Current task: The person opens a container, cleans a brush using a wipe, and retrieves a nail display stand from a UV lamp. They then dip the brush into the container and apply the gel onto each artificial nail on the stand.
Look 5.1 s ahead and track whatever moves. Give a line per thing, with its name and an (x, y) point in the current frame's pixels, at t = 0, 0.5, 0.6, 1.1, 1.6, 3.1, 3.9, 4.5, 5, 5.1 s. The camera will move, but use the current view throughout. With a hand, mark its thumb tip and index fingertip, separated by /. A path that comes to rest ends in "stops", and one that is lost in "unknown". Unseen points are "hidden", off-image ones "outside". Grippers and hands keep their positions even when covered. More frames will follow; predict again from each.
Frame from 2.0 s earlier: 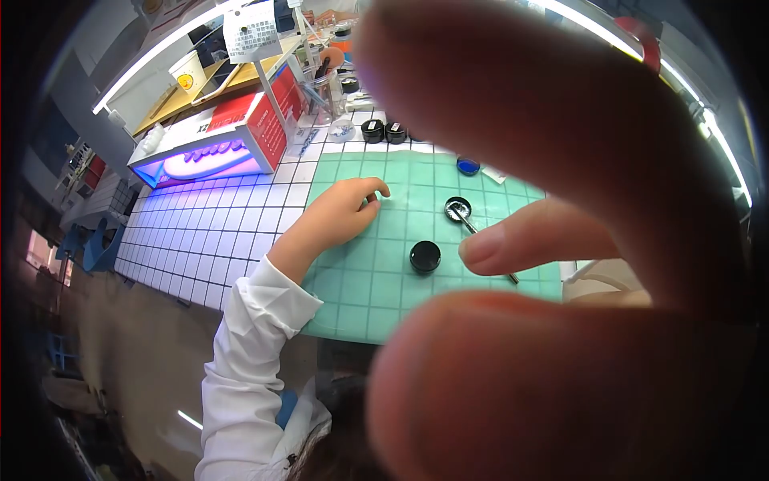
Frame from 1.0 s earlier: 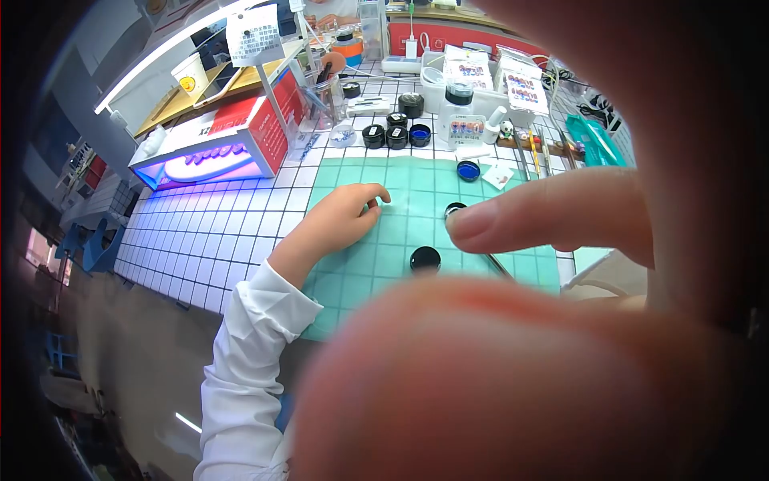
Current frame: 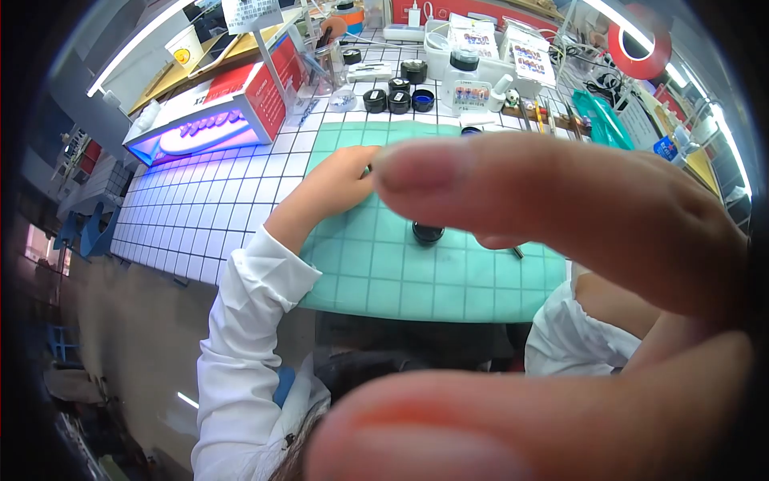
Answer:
right hand: (521, 222)/(478, 133) (517, 280)/(446, 145) (534, 361)/(460, 258) outside/(583, 464) (601, 470)/(586, 470) (599, 471)/(591, 466) (594, 473)/(581, 467) unknown

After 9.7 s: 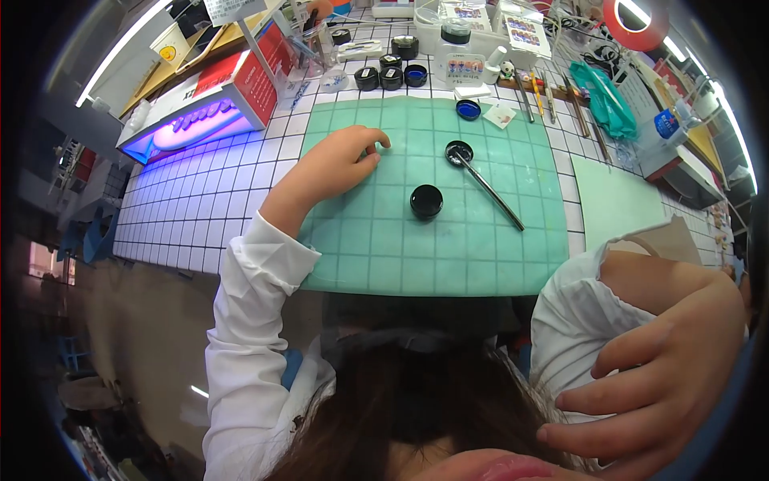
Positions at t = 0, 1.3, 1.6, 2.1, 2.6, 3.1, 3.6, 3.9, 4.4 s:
dark metallic nail brush: (490, 191) (486, 182) (498, 162) (511, 170) (539, 187) (577, 197) (496, 215) (495, 212) (489, 212)
wooden nail display stand with blue-patterned nails: hidden hidden hidden hidden hidden (192, 159) (372, 240) (389, 231) (388, 226)
left hand: (375, 158)/(384, 146) (402, 219)/(441, 171) (309, 120)/(313, 112) (232, 112)/(225, 116) (234, 109)/(226, 111) (176, 160)/(167, 158) (315, 196)/(345, 175) (356, 199)/(367, 173) (373, 209)/(366, 170)
right hand: (605, 454)/(588, 446) (495, 196)/(487, 172) (503, 192)/(486, 176) (526, 188)/(524, 155) (523, 181)/(538, 165) (608, 190)/(573, 171) (481, 188)/(503, 213) (490, 173)/(508, 211) (470, 181)/(498, 211)

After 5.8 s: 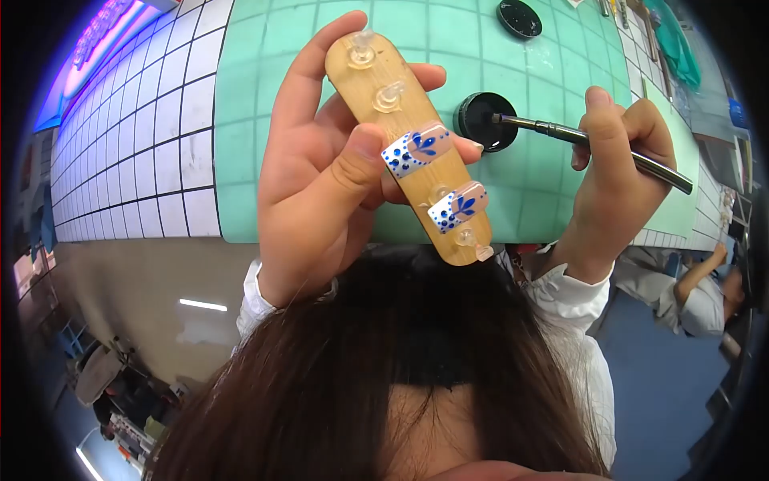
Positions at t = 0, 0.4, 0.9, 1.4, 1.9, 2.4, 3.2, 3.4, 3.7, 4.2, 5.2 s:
dark metallic nail brush: (596, 143) (595, 143) (605, 136) (582, 158) (582, 137) (571, 146) (589, 149) (581, 147) (575, 180) (577, 220) (587, 211)
wooden nail display stand with blue-patterned nails: (411, 147) (414, 147) (412, 132) (406, 136) (401, 140) (395, 144) (402, 138) (414, 138) (407, 134) (411, 133) (430, 146)
left hand: (390, 133)/(351, 28) (400, 136)/(342, 31) (417, 123)/(362, 19) unknown
right hand: (588, 89)/(612, 152) (583, 91)/(611, 151) (641, 105)/(632, 139) (631, 96)/(631, 138) (593, 113)/(583, 72) (569, 111)/(544, 60) (594, 101)/(582, 59) (574, 116)/(563, 86) (607, 125)/(609, 100) (624, 137)/(618, 141) (664, 179)/(650, 194)

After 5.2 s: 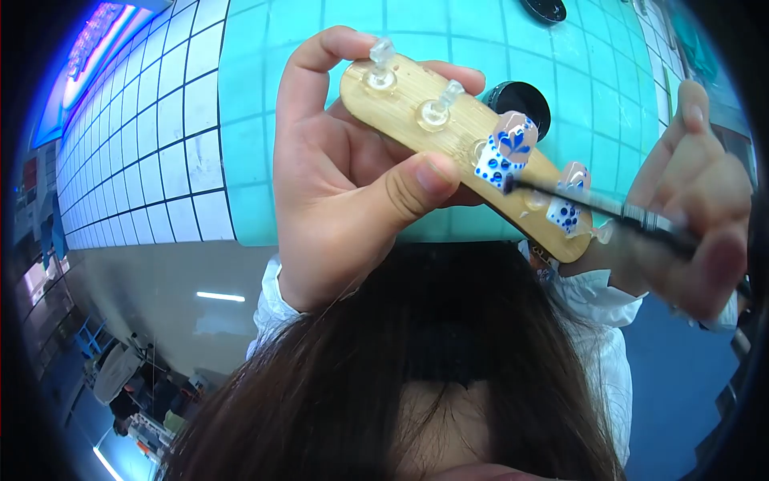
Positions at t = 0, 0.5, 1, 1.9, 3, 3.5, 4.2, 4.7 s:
dark metallic nail brush: (625, 214) (659, 156) (623, 263) (646, 133) (643, 132) (638, 121) (642, 119) (631, 128)
wooden nail display stand with blue-patterned nails: (469, 144) (438, 112) (433, 104) (414, 139) (429, 144) (422, 141) (416, 98) (436, 91)
left hand: (439, 176)/(381, 26) (451, 173)/(340, 25) (446, 166)/(343, 36) (444, 200)/(370, 20) (399, 179)/(338, 27) (399, 138)/(354, 26) (463, 136)/(333, 12) (497, 141)/outside
right hand: (702, 187)/(686, 200) (720, 207)/(685, 219) (733, 252)/(703, 257) (693, 140)/(711, 144) (678, 99)/(672, 71) (636, 66)/(650, 119) (658, 83)/(665, 105) (658, 65)/(675, 117)

